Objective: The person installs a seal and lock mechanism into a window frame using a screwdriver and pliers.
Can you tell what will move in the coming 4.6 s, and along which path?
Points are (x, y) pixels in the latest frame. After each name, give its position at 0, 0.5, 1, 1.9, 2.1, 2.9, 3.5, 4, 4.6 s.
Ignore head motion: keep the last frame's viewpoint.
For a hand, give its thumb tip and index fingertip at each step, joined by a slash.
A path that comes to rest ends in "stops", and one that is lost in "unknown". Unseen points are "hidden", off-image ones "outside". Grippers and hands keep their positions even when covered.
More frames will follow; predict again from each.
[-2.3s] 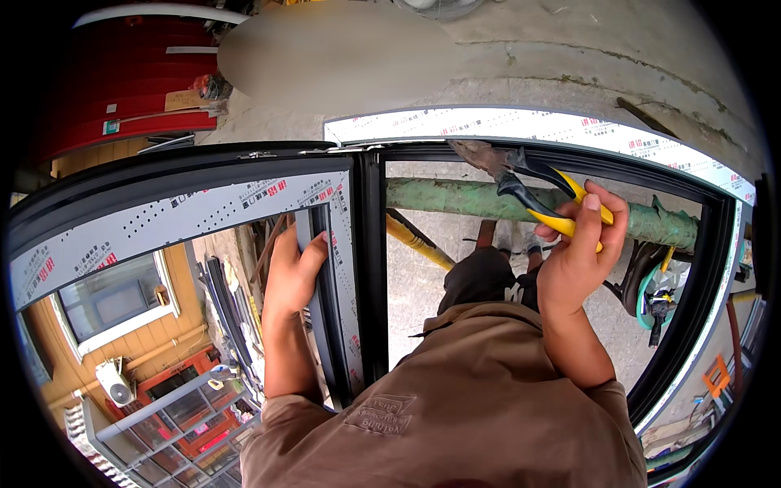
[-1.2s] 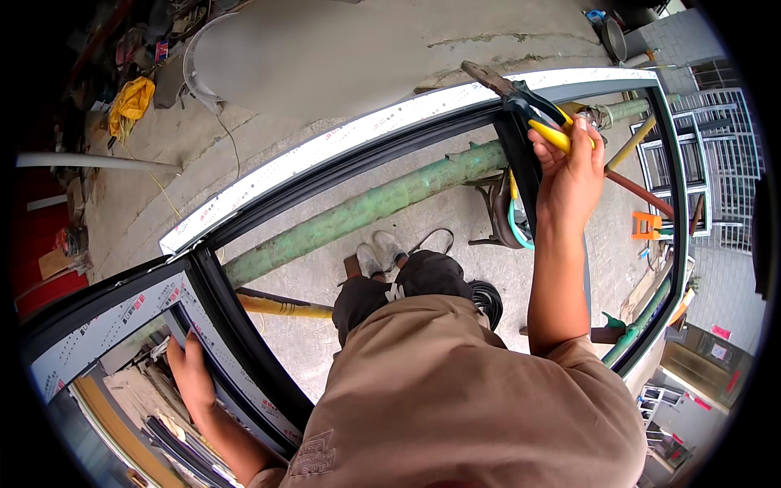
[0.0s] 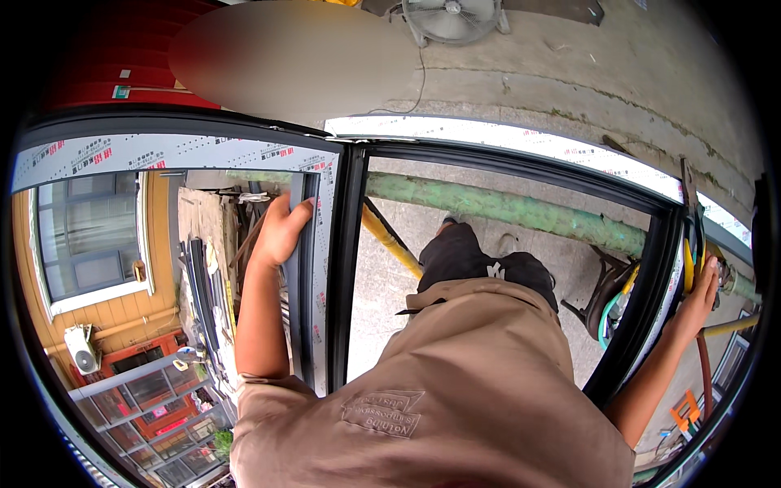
yellow-handled pliers: (693, 226) (679, 209) (694, 220) (360, 224) (345, 242) (352, 234) (403, 225) (502, 194) (546, 228)
aluminium window sash: (220, 151) (251, 154) (270, 163) (278, 158) (282, 155) (269, 153) (256, 156) (257, 153) (252, 157)
left hand: (309, 201)/(316, 202) (312, 208)/(319, 204) (302, 206)/(310, 202) (291, 209)/(299, 206) (288, 210)/(295, 204) (307, 221)/(308, 202) (311, 221)/(311, 198) (311, 216)/(316, 203) (313, 222)/(310, 197)
right hand: (714, 263)/(710, 257) (611, 199)/(642, 169) (683, 249)/(710, 240) (364, 252)/(381, 252) (346, 275)/(368, 268) (348, 254)/(368, 243) (403, 253)/(419, 232) (511, 220)/(521, 202) (550, 263)/(566, 230)

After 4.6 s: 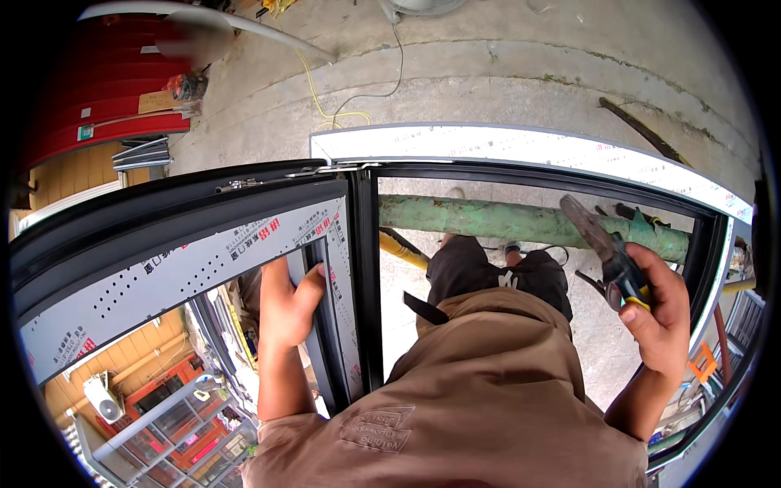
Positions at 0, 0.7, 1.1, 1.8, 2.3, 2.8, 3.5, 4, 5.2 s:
yellow-handled pliers: (614, 259) (732, 245) (735, 249) (736, 262) stops
yellow T-handle hex key: hidden hidden (215, 254) (408, 363) (405, 278) (376, 251) (369, 249) stops
aluminium window sash: (220, 250) (220, 238) (156, 277) (156, 277) (156, 277) (156, 277) (156, 277) (156, 277) (175, 249)
left hand: (322, 273)/(310, 237) (310, 243)/(312, 231) (272, 264)/(267, 247) (405, 392)/(416, 321) (407, 295)/(420, 278) (381, 264)/(389, 244) (379, 262)/(370, 241) stops
right hand: (626, 310)/(630, 254) (719, 260)/(739, 256) (730, 268)/(749, 259) (433, 265)/(427, 297) (392, 232)/(400, 246) (357, 210)/(370, 225) (356, 208)/(363, 226) (356, 208)/(360, 224) unknown

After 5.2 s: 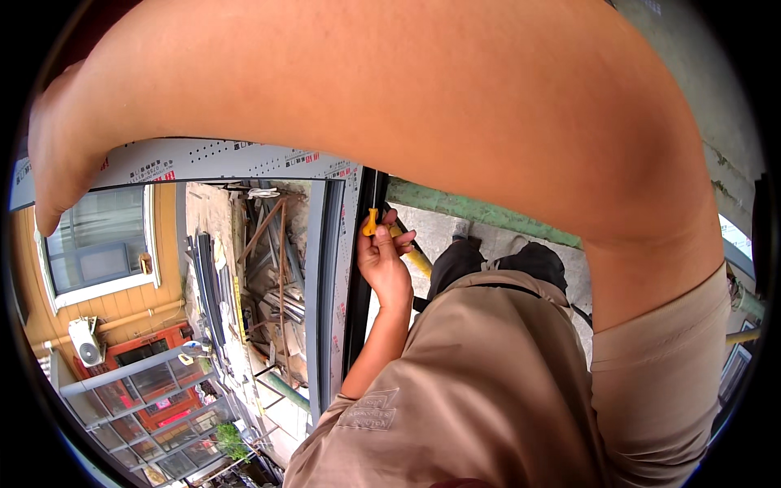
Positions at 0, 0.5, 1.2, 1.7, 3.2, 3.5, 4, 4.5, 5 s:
yellow T-handle hex key: (371, 220) (367, 221) (367, 222) (359, 217) (367, 221) (368, 220) (368, 223) (372, 219) (397, 249)
aluminium window sash: (232, 162) (220, 176) (199, 194) (189, 203) (214, 184) (223, 172) (236, 162) (234, 165) (229, 169)
left hand: (379, 225)/(379, 213) (375, 227)/(377, 216) (376, 227)/(374, 213) (358, 224)/(378, 221) (354, 221)/(380, 225) (356, 220)/(382, 231) (363, 220)/(376, 238) (363, 218)/(380, 230) (385, 248)/(401, 271)
right hand: (66, 206)/(77, 155) (44, 225)/(58, 161) (43, 239)/(53, 174) unknown

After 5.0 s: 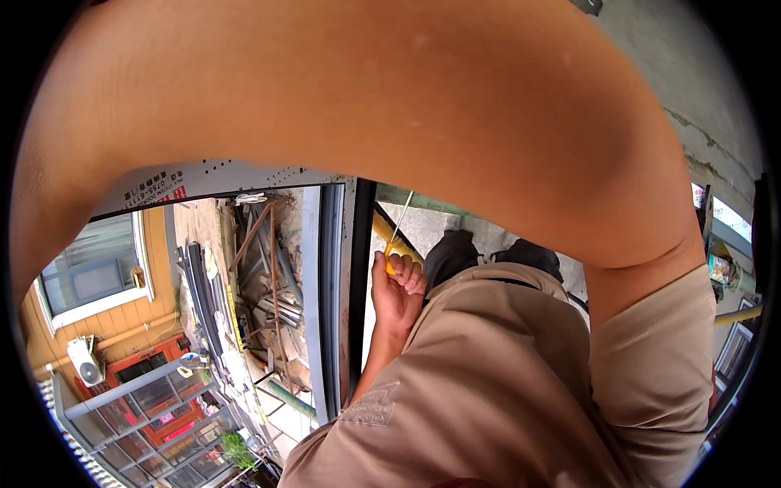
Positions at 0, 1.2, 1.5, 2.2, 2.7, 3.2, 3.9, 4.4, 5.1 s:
yellow T-handle hex key: (390, 249) (342, 282) (290, 303) (136, 42) hidden hidden hidden hidden hidden
left hand: (377, 249)/(396, 272) (361, 299)/(368, 293) (283, 320)/(296, 300) unknown
right hand: (56, 242)/(76, 177) (283, 292)/(252, 217) (331, 313)/(298, 291) (157, 15)/outside unknown

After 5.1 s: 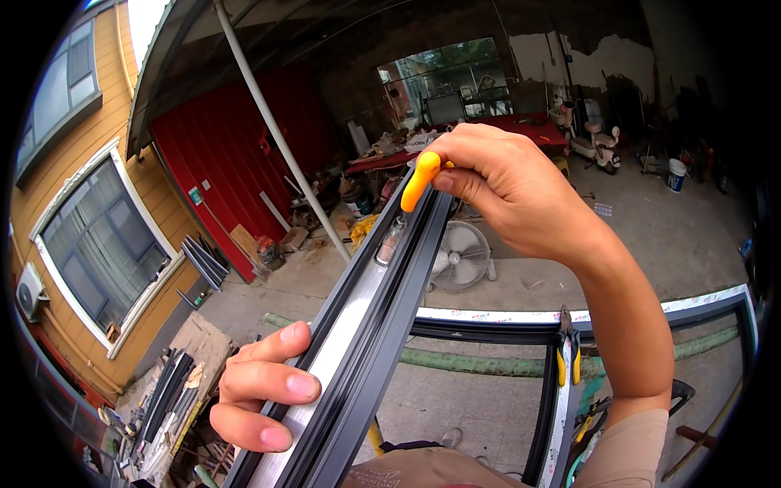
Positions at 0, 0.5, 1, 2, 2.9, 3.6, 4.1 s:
yellow T-handle hex key: (422, 178) (422, 183) (429, 172) (412, 201) (409, 172) (399, 170) (393, 167)
left hand: (312, 443)/(278, 431) (319, 443)/(281, 432) (317, 449)/(284, 439) (292, 445)/(282, 435) (304, 447)/(282, 443) (316, 450)/(279, 444) (319, 442)/(281, 446)
right hand: (438, 181)/(430, 175) (430, 196)/(450, 183) (405, 159)/(439, 187) (418, 167)/(411, 141) (425, 186)/(332, 161) (408, 174)/(351, 131) (388, 174)/(350, 156)

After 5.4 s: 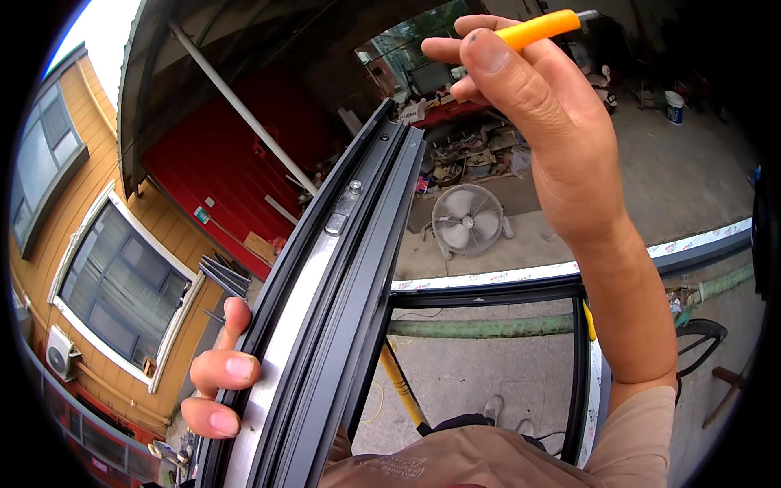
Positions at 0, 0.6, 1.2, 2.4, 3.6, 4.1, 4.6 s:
yellow T-handle hex key: (531, 30) (298, 83) (93, 292) (90, 427) hidden hidden hidden
aluminium window sash: (323, 293) (201, 292) (134, 385) hidden hidden hidden hidden
left hand: (296, 407)/(233, 412) (164, 372)/(123, 321) (153, 294)/(134, 268) (140, 455)/(108, 452) unknown
right hand: (480, 46)/(454, 39) (252, 104)/(263, 102) (92, 316)/(94, 297) (98, 416)/(78, 407) unknown

